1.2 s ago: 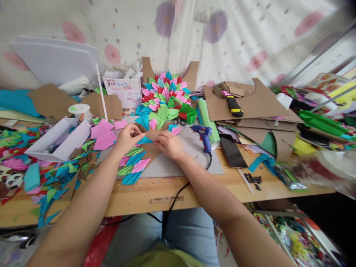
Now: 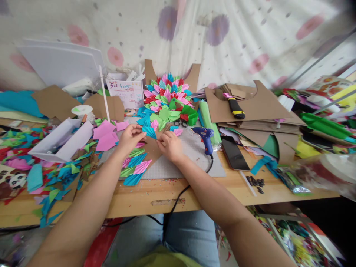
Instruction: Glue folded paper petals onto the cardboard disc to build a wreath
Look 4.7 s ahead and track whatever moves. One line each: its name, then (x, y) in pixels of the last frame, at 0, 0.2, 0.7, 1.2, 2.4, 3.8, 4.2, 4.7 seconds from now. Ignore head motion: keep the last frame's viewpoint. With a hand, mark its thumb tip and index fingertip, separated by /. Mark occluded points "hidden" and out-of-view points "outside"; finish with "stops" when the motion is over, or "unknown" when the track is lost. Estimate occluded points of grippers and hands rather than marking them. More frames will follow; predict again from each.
blue folded paper petal: (149, 132) (150, 132) (151, 134) (159, 130) (150, 141) (147, 141) (137, 137) (134, 136)
cardboard disc with colorful petals: (152, 152) (152, 152) (152, 152) (152, 152) (158, 156) (162, 154) stops
left hand: (148, 133)/(141, 128) (149, 134)/(141, 128) (151, 139)/(144, 130) (129, 133)/(125, 131) (130, 135)/(130, 135) (150, 142)/(152, 142) (143, 135)/(143, 136) (140, 133)/(139, 135)
right hand: (157, 140)/(157, 141) (159, 139)/(159, 141) (162, 137)/(162, 140) (169, 136)/(167, 138) (160, 145)/(159, 145) (159, 142)/(158, 142) (210, 115)/(210, 117) (198, 139)/(206, 140)

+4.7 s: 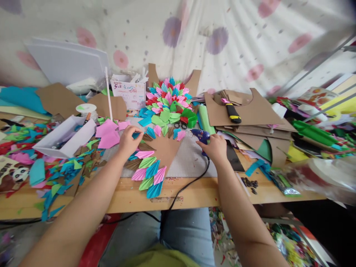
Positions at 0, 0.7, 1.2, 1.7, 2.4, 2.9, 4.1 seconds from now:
blue folded paper petal: (136, 135) (136, 135) (138, 136) (138, 136) (139, 136) (139, 136) (120, 128)
blue hot glue gun: (203, 137) (179, 130) (175, 138) (175, 138) (175, 138) (174, 139) (206, 128)
left hand: (142, 133)/(141, 134) (142, 133)/(141, 134) (145, 134)/(144, 136) (145, 134)/(144, 136) (145, 135)/(144, 136) (146, 135)/(145, 137) (128, 125)/(126, 125)
right hand: (197, 140)/(205, 142) (174, 135)/(176, 133) (170, 144)/(175, 146) (169, 145)/(175, 146) (169, 144)/(175, 145) (170, 144)/(175, 145) (199, 129)/(204, 126)

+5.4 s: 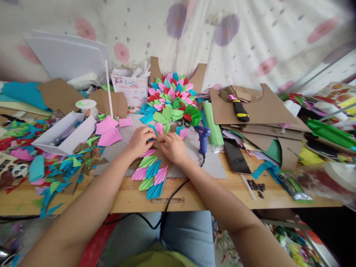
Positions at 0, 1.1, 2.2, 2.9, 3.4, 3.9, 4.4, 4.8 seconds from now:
left hand: (154, 140)/(156, 141) (144, 130)/(145, 131) (149, 139)/(150, 137) (149, 139)/(150, 137) (148, 139)/(150, 134) (148, 137)/(149, 135) (151, 142)/(150, 138) (149, 138)/(148, 137)

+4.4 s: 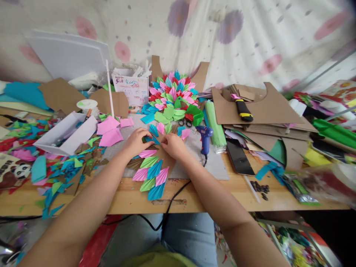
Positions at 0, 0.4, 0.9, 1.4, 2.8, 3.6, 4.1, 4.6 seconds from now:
blue folded paper petal: (154, 141) (154, 141) (153, 148) (153, 148) (153, 148) hidden hidden hidden
cardboard disc with colorful petals: (164, 156) (164, 156) (167, 152) (170, 156) (170, 159) stops
green paper petal: hidden hidden hidden hidden (166, 135) (170, 148) (171, 146) (171, 145)
left hand: (153, 142)/(151, 138) (151, 138)/(150, 137) (142, 127)/(141, 131) (139, 129)/(138, 131) (138, 129)/(140, 127) (166, 151)/(168, 150) (165, 149)/(166, 148) (166, 148)/(167, 148)
right hand: (164, 143)/(163, 143) (165, 142)/(164, 143) (179, 141)/(180, 142) (175, 141)/(178, 144) (173, 128)/(167, 128) (175, 155)/(174, 154) (177, 150)/(174, 150) (176, 148)/(174, 147)

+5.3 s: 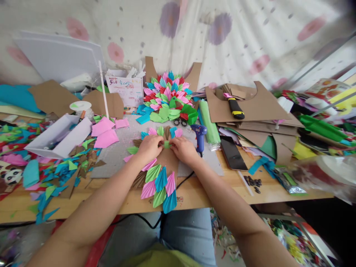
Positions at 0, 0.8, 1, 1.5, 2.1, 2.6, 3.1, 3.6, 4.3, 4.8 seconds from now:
green paper petal: (166, 145) (166, 144) (166, 144) (166, 143) (164, 143) (162, 142) (162, 141) (162, 140) (160, 140) (163, 135)
left hand: (162, 146)/(163, 146) (162, 146)/(163, 145) (161, 145)/(163, 145) (162, 146)/(163, 146) (163, 145)/(166, 142) (162, 143)/(164, 143) (164, 141)/(165, 142) (162, 139)/(161, 140) (157, 139)/(154, 141) (145, 127)/(142, 129)
right hand: (173, 146)/(170, 145) (173, 144)/(170, 146) (173, 144)/(169, 145) (173, 144)/(170, 145) (171, 144)/(169, 145) (169, 143)/(166, 142) (168, 142)/(168, 143) (170, 140)/(169, 141) (169, 141)/(169, 143) (172, 139)/(172, 141)

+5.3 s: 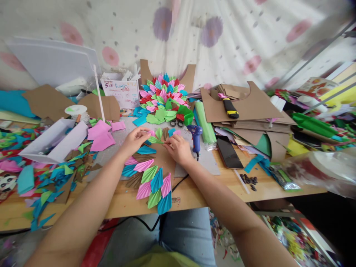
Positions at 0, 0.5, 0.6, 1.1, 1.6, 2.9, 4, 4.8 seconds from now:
left hand: (152, 134)/(150, 132) (153, 136)/(150, 133) (153, 137)/(150, 133) (153, 137)/(151, 133) (155, 138)/(154, 136) (143, 133)/(141, 129) (142, 133)/(141, 130) (153, 144)/(155, 144)
right hand: (163, 144)/(164, 144) (163, 144)/(163, 145) (163, 144)/(163, 145) (163, 148)/(160, 151) (160, 147)/(160, 148) (166, 146)/(164, 147) (160, 148)/(156, 146) (157, 146)/(155, 144)

